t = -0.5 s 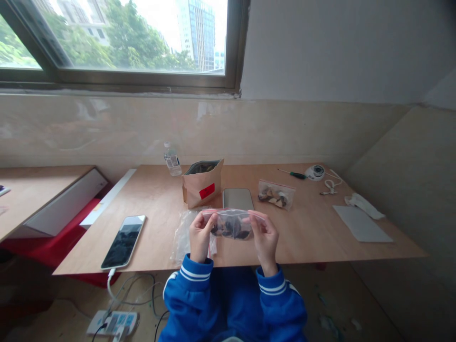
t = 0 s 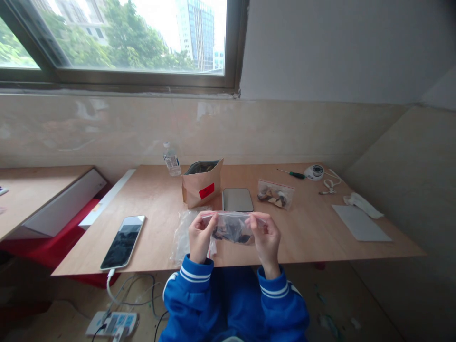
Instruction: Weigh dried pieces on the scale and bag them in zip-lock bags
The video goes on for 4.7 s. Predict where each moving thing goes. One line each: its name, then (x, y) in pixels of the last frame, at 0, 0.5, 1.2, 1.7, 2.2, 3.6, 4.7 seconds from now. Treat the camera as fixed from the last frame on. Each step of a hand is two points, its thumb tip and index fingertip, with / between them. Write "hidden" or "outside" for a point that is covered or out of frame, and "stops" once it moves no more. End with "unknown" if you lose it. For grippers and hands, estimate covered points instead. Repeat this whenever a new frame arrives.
zip-lock bag of dark dried pieces: (232, 228) (232, 229) (232, 231) (230, 231) (231, 232) (272, 216) (283, 202)
left hand: (218, 215)/(217, 214) (220, 218)/(220, 217) (222, 219)/(222, 217) (225, 224)/(227, 222) (224, 223)/(225, 223) (222, 214)/(229, 221) (197, 181)/(196, 181)
right hand: (251, 218)/(250, 217) (247, 218)/(247, 218) (242, 218)/(241, 219) (231, 223)/(228, 223) (233, 221)/(228, 226) (284, 205)/(278, 209) (245, 194)/(236, 187)

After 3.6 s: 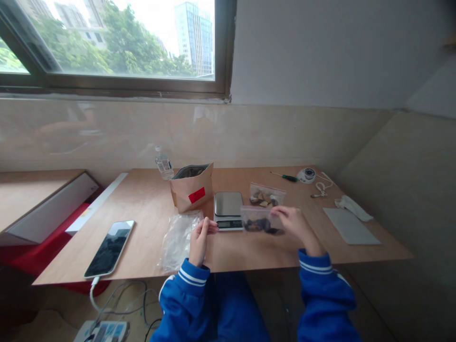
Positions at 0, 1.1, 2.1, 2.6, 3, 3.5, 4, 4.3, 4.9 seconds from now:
zip-lock bag of dark dried pieces: (261, 220) (272, 205) stops
kraft paper pouch with red label: (192, 188) (196, 193) (196, 202) (197, 203) (197, 202) (198, 202) (198, 202) (199, 201) (199, 198)
left hand: (210, 219)/(217, 226) (184, 186)/(184, 186) (190, 218)/(190, 220) (189, 217)/(190, 221) (190, 217)/(191, 221) (189, 219)/(190, 220) (189, 218)/(189, 219) (188, 216)/(189, 217) (182, 199)/(182, 202)
right hand: (272, 209)/(267, 213) (232, 199)/(223, 192) (197, 209)/(197, 205) (194, 214)/(195, 212) unknown

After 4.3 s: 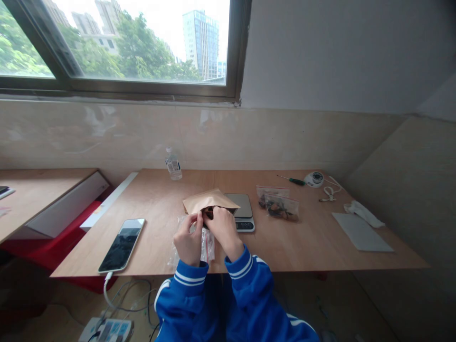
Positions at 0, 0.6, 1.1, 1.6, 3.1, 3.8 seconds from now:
kraft paper pouch with red label: (209, 201) (209, 197) (202, 194) (201, 196) (204, 203) (203, 203)
handful of tan and brown dried pieces: hidden (210, 196) (236, 195) stops
dark dried piece: hidden hidden hidden hidden (197, 216) (230, 204)
left hand: (200, 215)/(200, 216) (194, 199)/(194, 201) (183, 193)/(182, 196) (182, 195)/(182, 199) (184, 204)/(183, 205) (183, 201)/(183, 203)
right hand: (202, 213)/(208, 215) (215, 211)/(215, 208) (240, 202)/(241, 201) (240, 199)/(239, 196) (204, 215)/(197, 213) (233, 212)/(227, 212)

